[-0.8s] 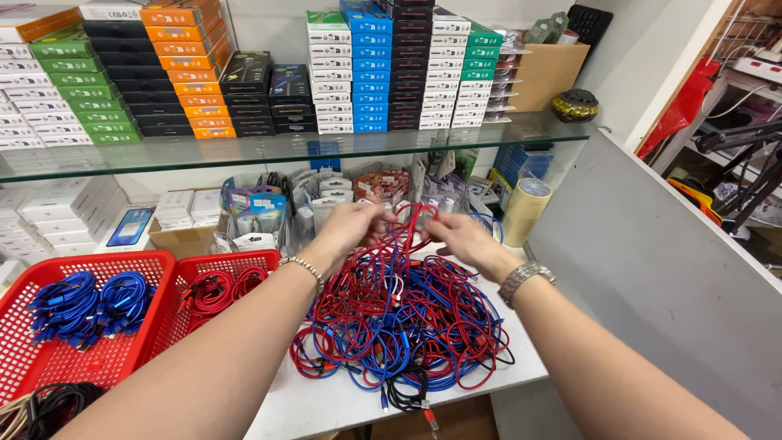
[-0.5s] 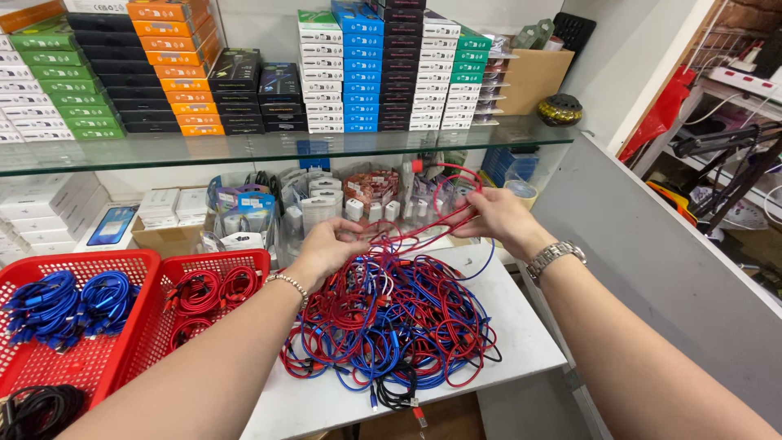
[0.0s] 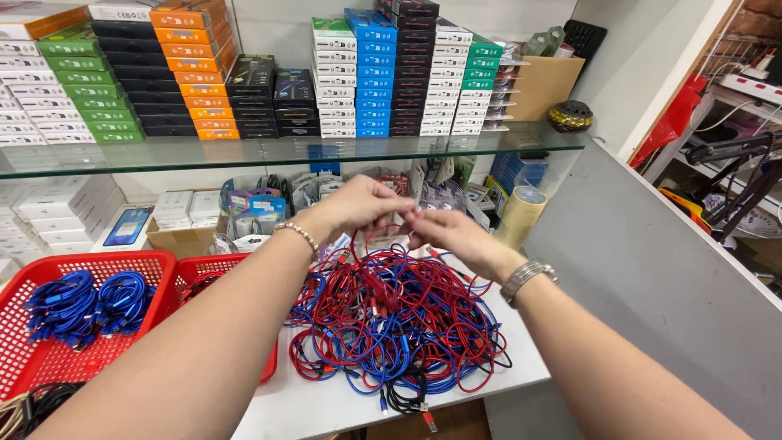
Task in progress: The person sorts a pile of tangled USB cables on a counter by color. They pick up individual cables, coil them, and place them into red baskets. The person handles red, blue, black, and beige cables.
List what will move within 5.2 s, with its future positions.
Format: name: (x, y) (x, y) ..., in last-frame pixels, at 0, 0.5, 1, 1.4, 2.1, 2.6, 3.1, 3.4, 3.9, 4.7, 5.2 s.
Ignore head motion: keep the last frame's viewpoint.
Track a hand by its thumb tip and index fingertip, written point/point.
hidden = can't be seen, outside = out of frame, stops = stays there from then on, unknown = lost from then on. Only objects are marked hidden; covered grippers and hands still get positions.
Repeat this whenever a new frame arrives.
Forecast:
red multi-connector USB cable: (393, 232) (420, 206) (421, 203) (475, 224) (436, 227) (433, 246) (432, 208) (445, 233) (410, 254) (441, 234) (453, 248)
left hand: (408, 206)/(404, 221) (360, 221)/(368, 232) (381, 266)/(385, 270) (335, 315)/(335, 277) (414, 226)/(420, 235) (381, 257)/(377, 265) (385, 227)/(388, 247) (364, 254)/(350, 274) (435, 230)/(427, 255) (416, 251)/(413, 255) (447, 215)/(453, 237)
right hand: (418, 227)/(406, 230) (492, 209)/(507, 191) (456, 163)/(444, 175) (497, 151)/(477, 165) (461, 222)/(455, 207) (467, 245)/(467, 228) (462, 223)/(452, 232) (512, 222)/(507, 232) (425, 254)/(420, 269) (481, 242)/(482, 245) (470, 262)/(450, 278)

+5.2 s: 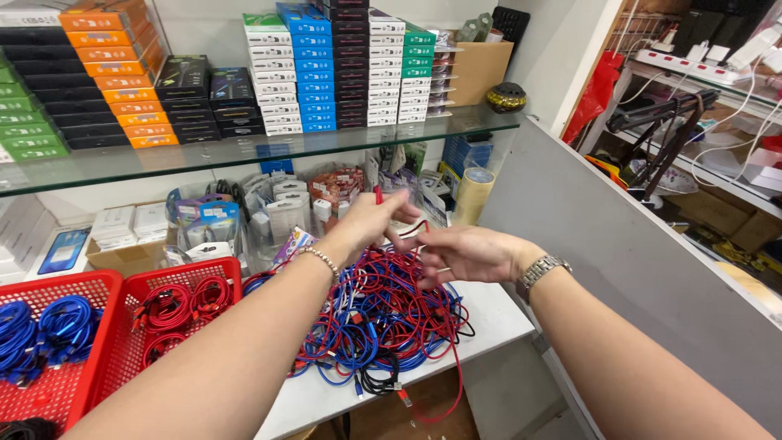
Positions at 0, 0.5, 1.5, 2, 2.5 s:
red multi-connector USB cable: (409, 229) (359, 190) (389, 197) (368, 221) (395, 164)
left hand: (400, 197)/(408, 218) (334, 183)/(339, 211) (383, 179)/(398, 204) (370, 208)/(376, 224) (387, 130)/(401, 128)
right hand: (425, 239)/(409, 257) (397, 201)/(383, 215) (431, 170)/(424, 182) (398, 207)/(385, 232) (390, 249)/(374, 261)

